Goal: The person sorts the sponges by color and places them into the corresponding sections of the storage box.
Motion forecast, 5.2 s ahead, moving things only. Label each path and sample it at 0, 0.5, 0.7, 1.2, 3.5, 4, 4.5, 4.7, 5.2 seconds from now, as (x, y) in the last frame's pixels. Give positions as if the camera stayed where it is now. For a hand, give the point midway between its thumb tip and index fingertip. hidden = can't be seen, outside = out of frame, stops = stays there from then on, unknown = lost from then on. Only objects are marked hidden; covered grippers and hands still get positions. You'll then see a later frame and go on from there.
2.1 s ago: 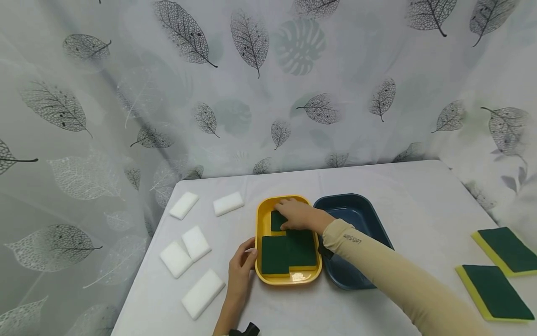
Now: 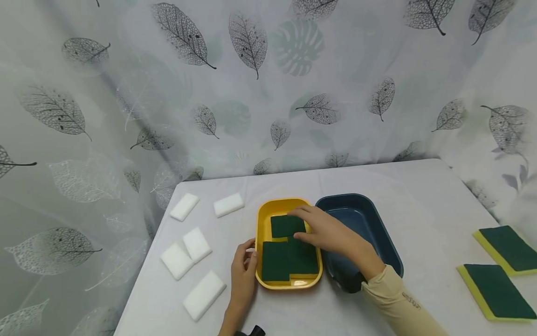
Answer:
green and yellow scouring sponge: (496, 292) (496, 292) (496, 292) (496, 292) (478, 280) (449, 265) (385, 237) (368, 238) (323, 235)
right hand: (294, 226) (334, 232) (350, 235) (395, 233) (486, 282) (458, 260) (392, 240) (369, 238) (328, 238)

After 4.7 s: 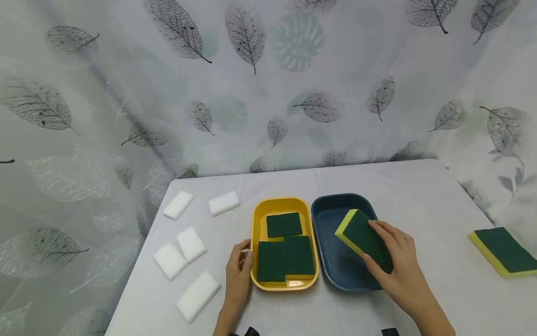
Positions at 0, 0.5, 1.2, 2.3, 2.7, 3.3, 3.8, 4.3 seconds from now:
green and yellow scouring sponge: (366, 240) (321, 237) (288, 237) (286, 232) stops
right hand: (367, 240) (326, 240) (293, 238) (287, 238) (288, 237) (311, 228) (377, 204) (448, 205)

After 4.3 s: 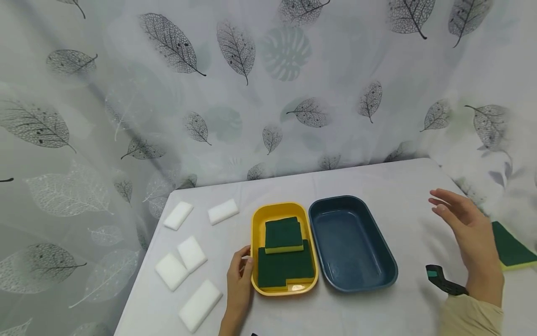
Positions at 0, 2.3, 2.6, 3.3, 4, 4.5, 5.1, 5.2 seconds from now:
green and yellow scouring sponge: (512, 247) hidden (498, 238) (469, 223) (414, 210) (384, 208) (360, 216) (359, 216)

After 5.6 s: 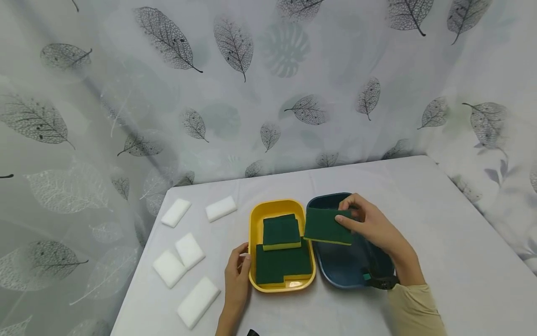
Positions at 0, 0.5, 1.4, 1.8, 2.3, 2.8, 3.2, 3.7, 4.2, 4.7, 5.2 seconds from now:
green and yellow scouring sponge: (328, 227) (291, 253) (285, 266) stops
left hand: (253, 248) (252, 248) (252, 248) (253, 248) (252, 248) (252, 249) (244, 263) (225, 278) (213, 296) (204, 297) (205, 291)
right hand: (343, 216) (303, 238) (289, 252) (289, 254) (289, 256) (296, 243) (341, 215) (384, 210) (378, 215) (375, 220) (376, 221)

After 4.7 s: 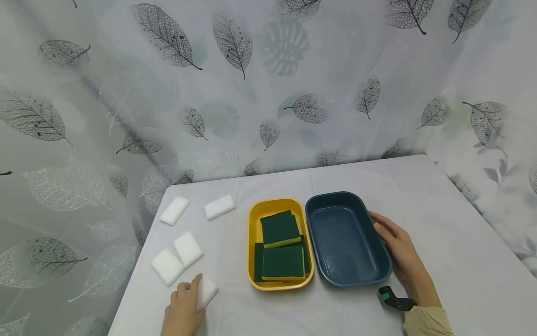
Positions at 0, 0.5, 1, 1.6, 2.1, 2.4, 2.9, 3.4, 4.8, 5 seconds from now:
white foam sponge: (202, 294) (199, 292) (200, 269) (215, 255) (242, 246) (264, 242) (296, 237) (331, 246) (356, 267) (356, 268)
left hand: (203, 295) (204, 289) (208, 266) (226, 250) (249, 248) (266, 244) (298, 240) (330, 247) (358, 268) (357, 269)

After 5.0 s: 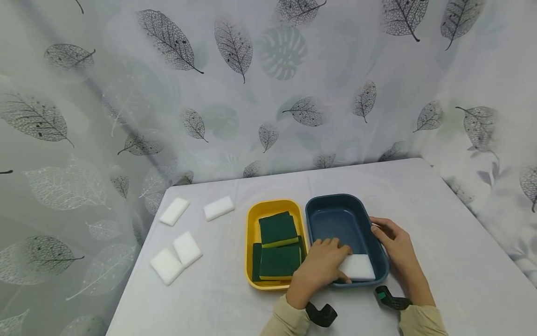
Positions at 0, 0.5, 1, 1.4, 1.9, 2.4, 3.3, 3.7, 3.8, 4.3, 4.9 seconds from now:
left hand: (354, 269) (353, 268) (356, 260) (353, 245) (329, 223) (299, 214) (218, 226) (199, 234) (194, 236) (180, 246) (170, 259)

